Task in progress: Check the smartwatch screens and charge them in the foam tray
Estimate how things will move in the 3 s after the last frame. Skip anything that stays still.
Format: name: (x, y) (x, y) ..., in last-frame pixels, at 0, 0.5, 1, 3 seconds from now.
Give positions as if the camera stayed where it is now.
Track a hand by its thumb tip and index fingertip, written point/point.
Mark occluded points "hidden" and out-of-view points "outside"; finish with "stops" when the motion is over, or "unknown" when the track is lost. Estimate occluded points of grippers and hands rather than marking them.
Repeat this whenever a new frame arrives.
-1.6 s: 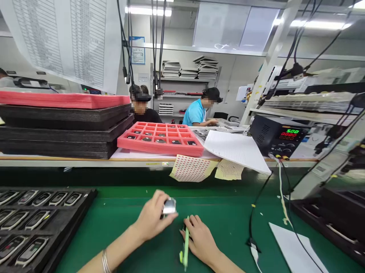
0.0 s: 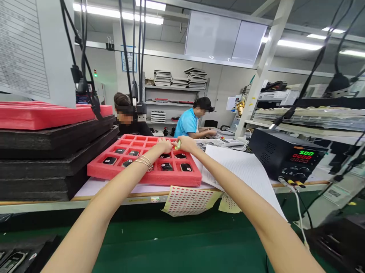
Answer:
light green pen: (179, 144) (157, 132) (153, 146) hidden
white printed record sheet: (245, 173) (245, 173) (245, 173) (319, 272)
left hand: (174, 150)/(172, 146) (153, 183)/(148, 168) (141, 179)/(145, 174) unknown
right hand: (176, 142)/(179, 141) (151, 134)/(154, 134) (147, 135)/(149, 133) unknown

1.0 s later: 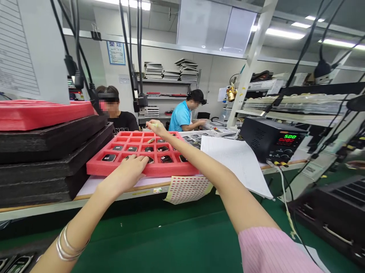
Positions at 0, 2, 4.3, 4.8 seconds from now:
light green pen: (152, 140) hidden (248, 159) (235, 154)
white printed record sheet: (237, 161) (305, 234) outside outside
smartphone: hidden hidden (234, 148) (225, 149)
right hand: (145, 129)/(146, 127) outside (240, 162)/(243, 151) (228, 156)/(234, 150)

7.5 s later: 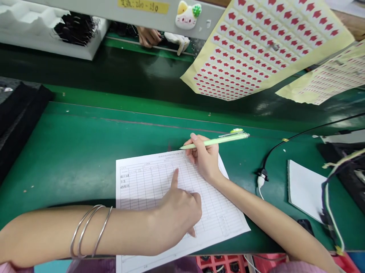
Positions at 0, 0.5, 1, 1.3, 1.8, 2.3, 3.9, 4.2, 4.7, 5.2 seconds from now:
light green pen: (215, 141) (200, 154) (205, 149) (206, 149) (213, 157) (215, 161) (200, 159) (193, 156) (331, 250) (250, 192)
white printed record sheet: (180, 201) (180, 201) (180, 201) (180, 201) (180, 201) (180, 201) (180, 201) (181, 217) (267, 145) hidden
left hand: (194, 237)/(186, 204) (194, 230)/(185, 201) (194, 236)/(186, 202) (194, 233)/(186, 202) (168, 235)/(156, 204) (179, 244)/(168, 219) (190, 230)/(177, 217) outside/(175, 245) unknown
right hand: (191, 133)/(187, 146) (164, 160)/(166, 157) (172, 157)/(177, 161) (170, 156)/(175, 161) (173, 161)/(177, 162) (178, 163)/(180, 162) (195, 146)/(189, 137) (193, 149)/(190, 149) unknown

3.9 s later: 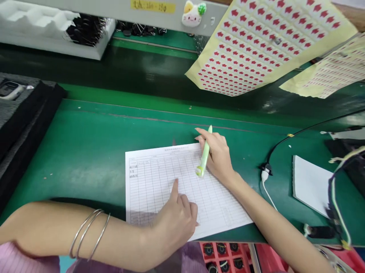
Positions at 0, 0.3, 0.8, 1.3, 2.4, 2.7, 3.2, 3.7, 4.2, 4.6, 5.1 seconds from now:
light green pen: (205, 154) (198, 150) (320, 222) (253, 185) (264, 176) stops
white printed record sheet: (184, 191) (187, 203) (284, 154) hidden outside stops
left hand: (195, 219)/(183, 208) (185, 257)/(182, 230) unknown
right hand: (200, 140)/(194, 132) (199, 142)/(195, 143) unknown

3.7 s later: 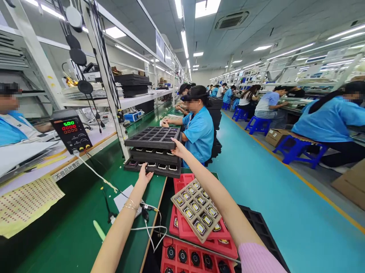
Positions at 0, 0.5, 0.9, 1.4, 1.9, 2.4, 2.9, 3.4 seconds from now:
empty black foam tray: (155, 136) (158, 133) (159, 131) (160, 128) (157, 130) stops
left hand: (145, 165)/(146, 166) (147, 167)/(148, 169) (148, 167)/(148, 169) (147, 166)/(148, 168) (147, 172)/(148, 174) (146, 180)/(146, 185) stops
right hand: (171, 140)/(170, 141) (179, 133)/(177, 134) unknown

